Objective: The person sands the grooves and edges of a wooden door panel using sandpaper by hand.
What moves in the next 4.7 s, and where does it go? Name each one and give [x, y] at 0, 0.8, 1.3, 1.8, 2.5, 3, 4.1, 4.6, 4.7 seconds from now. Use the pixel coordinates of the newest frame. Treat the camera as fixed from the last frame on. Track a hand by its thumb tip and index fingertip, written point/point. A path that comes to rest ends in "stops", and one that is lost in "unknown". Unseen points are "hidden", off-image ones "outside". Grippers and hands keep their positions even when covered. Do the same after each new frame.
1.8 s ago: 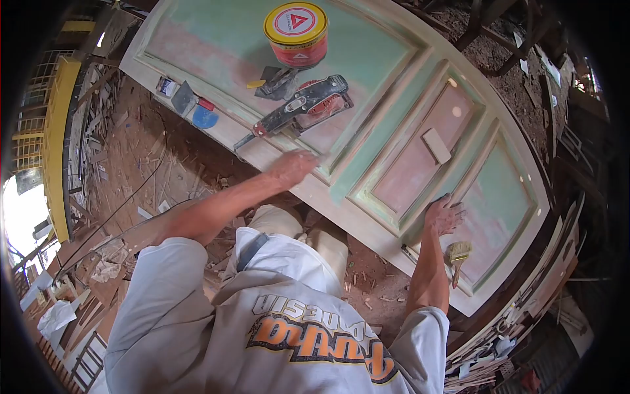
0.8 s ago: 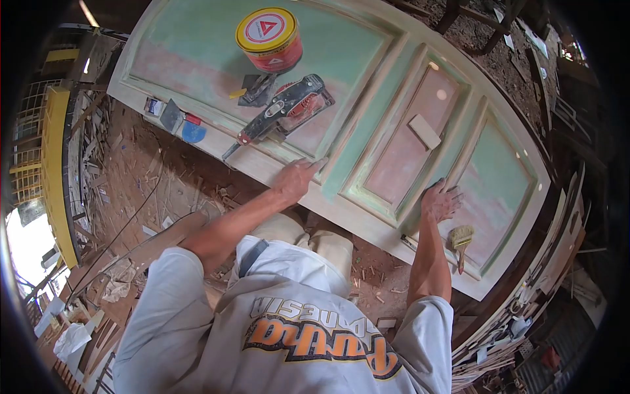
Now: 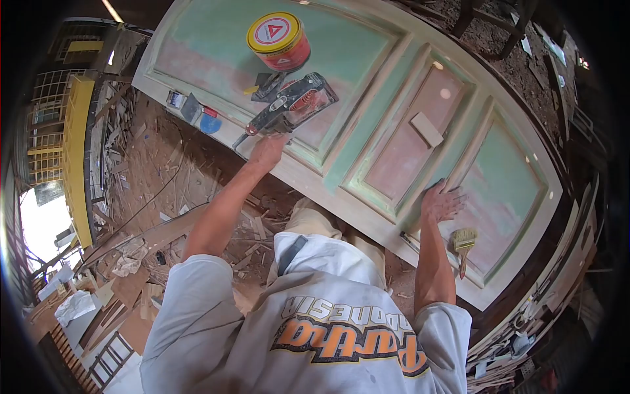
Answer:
small folded piece of sandpaper: [287, 138] [312, 148] [320, 162] [318, 160] [319, 160] [316, 158] [322, 159] [322, 154] [320, 154]
left hand: [281, 145]/[290, 138] [304, 158]/[308, 156] [312, 163]/[315, 164] [309, 163]/[314, 164] [310, 164]/[314, 164] [309, 163]/[314, 163] [316, 165]/[325, 154] [321, 159]/[318, 153] [321, 160]/[318, 154]
right hand: [443, 181]/[463, 188] [413, 244]/[428, 242] [387, 269]/[400, 270] [373, 279]/[384, 280] [373, 280]/[381, 282] [369, 275]/[377, 276] [378, 266]/[385, 266] [375, 270]/[381, 271] [374, 271]/[379, 272]

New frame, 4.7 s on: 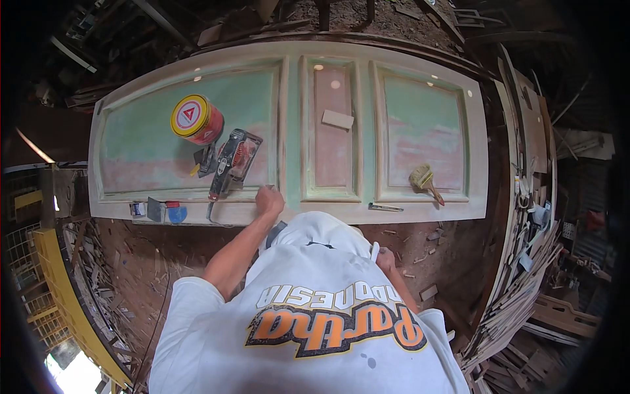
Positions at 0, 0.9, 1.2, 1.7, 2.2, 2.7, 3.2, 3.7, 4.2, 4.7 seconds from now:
small folded piece of sandpaper: [273, 187] [274, 182] [276, 175] [274, 182] [279, 185] [274, 192] [272, 196] [274, 191] [281, 194] [296, 202]
left hand: [275, 191]/[271, 188] [275, 188]/[269, 182] [277, 190]/[273, 179] [276, 189]/[268, 179] [282, 200]/[278, 179] [277, 197]/[276, 193] [270, 200]/[271, 196] [272, 192]/[271, 194] [280, 200]/[281, 199] [289, 207]/[280, 191]
right hand: [372, 249]/[378, 248] [371, 241]/[376, 237] [375, 234]/[381, 233] [369, 243]/[375, 240] [378, 237]/[384, 236] [369, 252]/[373, 254] [379, 229]/[385, 228] [369, 246]/[372, 243] [351, 220]/[362, 221] [296, 200]/[298, 196]

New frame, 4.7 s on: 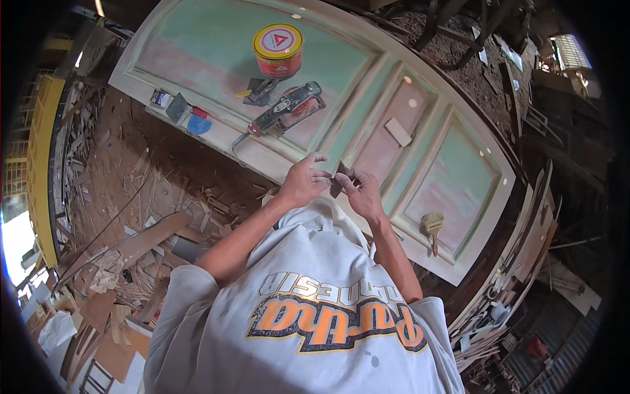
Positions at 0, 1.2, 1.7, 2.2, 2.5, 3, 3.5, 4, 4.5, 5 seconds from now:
small folded piece of sandpaper: [337, 181] [316, 176] [313, 173] [315, 174] [322, 173] [313, 179] [312, 147] [306, 153] [312, 155] [304, 148]
left hand: [329, 182]/[328, 163] [312, 180]/[314, 170] [316, 179]/[318, 167] [314, 177]/[316, 172] [313, 177]/[315, 171] [296, 178]/[296, 177] [204, 143]/[198, 150] [199, 129]/[200, 140] stops
right hand: [338, 179]/[340, 177] [317, 183]/[312, 175] [321, 178]/[321, 170] [319, 179]/[317, 172] [325, 180]/[323, 172] [317, 181]/[314, 180] [311, 160]/[313, 160] [308, 157]/[311, 162] [312, 163]/[316, 162] [304, 159]/[307, 159]

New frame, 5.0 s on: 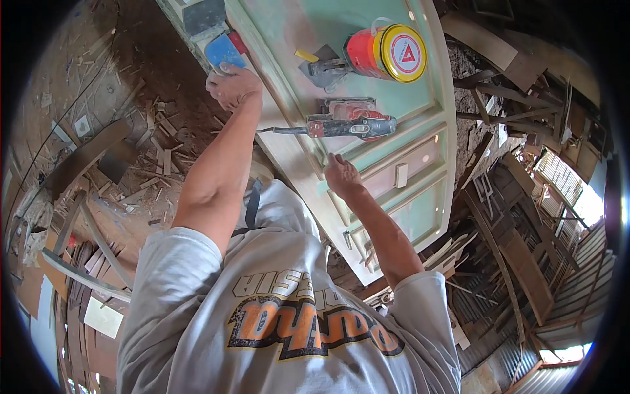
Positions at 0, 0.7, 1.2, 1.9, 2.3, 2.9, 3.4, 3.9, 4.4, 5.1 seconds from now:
small folded piece of sandpaper: [332, 157] [334, 160] [333, 159] [328, 160] [330, 166] stops

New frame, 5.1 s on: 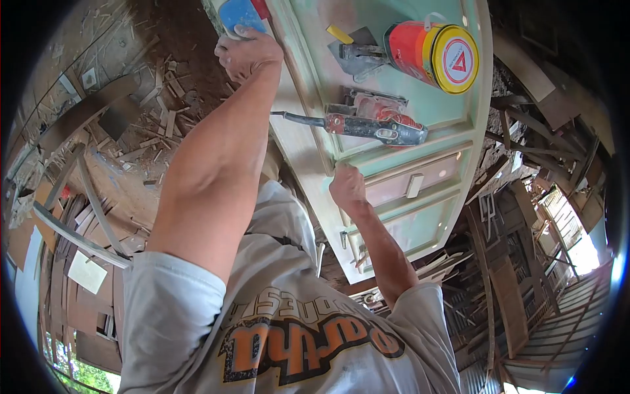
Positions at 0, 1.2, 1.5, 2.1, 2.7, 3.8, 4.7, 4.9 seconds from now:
small folded piece of sandpaper: [339, 164] [340, 164] [339, 165] [340, 164] [351, 162] [361, 158] [340, 166] [338, 162]
right hand: [339, 172]/[339, 172] [336, 168]/[333, 167] [346, 173]/[343, 170] [339, 167]/[337, 167] [351, 177]/[351, 173] [361, 171]/[360, 167] [341, 168]/[337, 165] [339, 163]/[335, 164]

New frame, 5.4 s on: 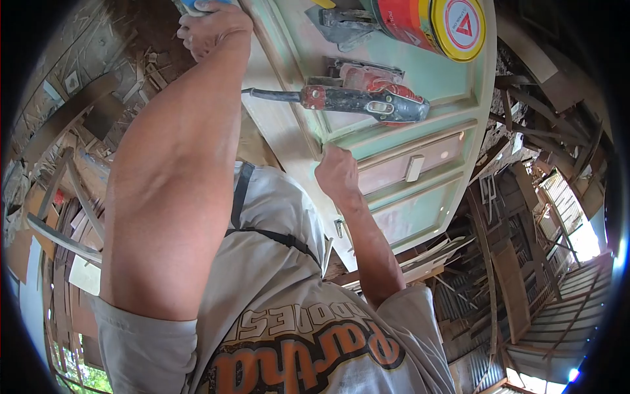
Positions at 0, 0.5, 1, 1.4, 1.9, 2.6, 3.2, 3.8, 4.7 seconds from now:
small folded piece of sandpaper: [326, 148] [328, 148] [327, 148] [328, 150] [329, 148] [351, 141] [321, 136] [321, 173] [320, 139]
left hand: [199, 4]/[190, 19] [199, 2]/[191, 17] [200, 1]/[191, 17] [199, 2]/[191, 17] [199, 2]/[189, 17] [199, 3]/[191, 17] [202, 7]/[187, 22] [320, 176]/[318, 164] [309, 144]/[316, 135]
right hand: [329, 154]/[326, 152] [335, 158]/[332, 152] [328, 150]/[326, 154] [331, 158]/[328, 150] [329, 153]/[327, 152] [351, 155]/[348, 151] [325, 140]/[318, 134] [305, 196]/[326, 172] [394, 173]/[411, 168]

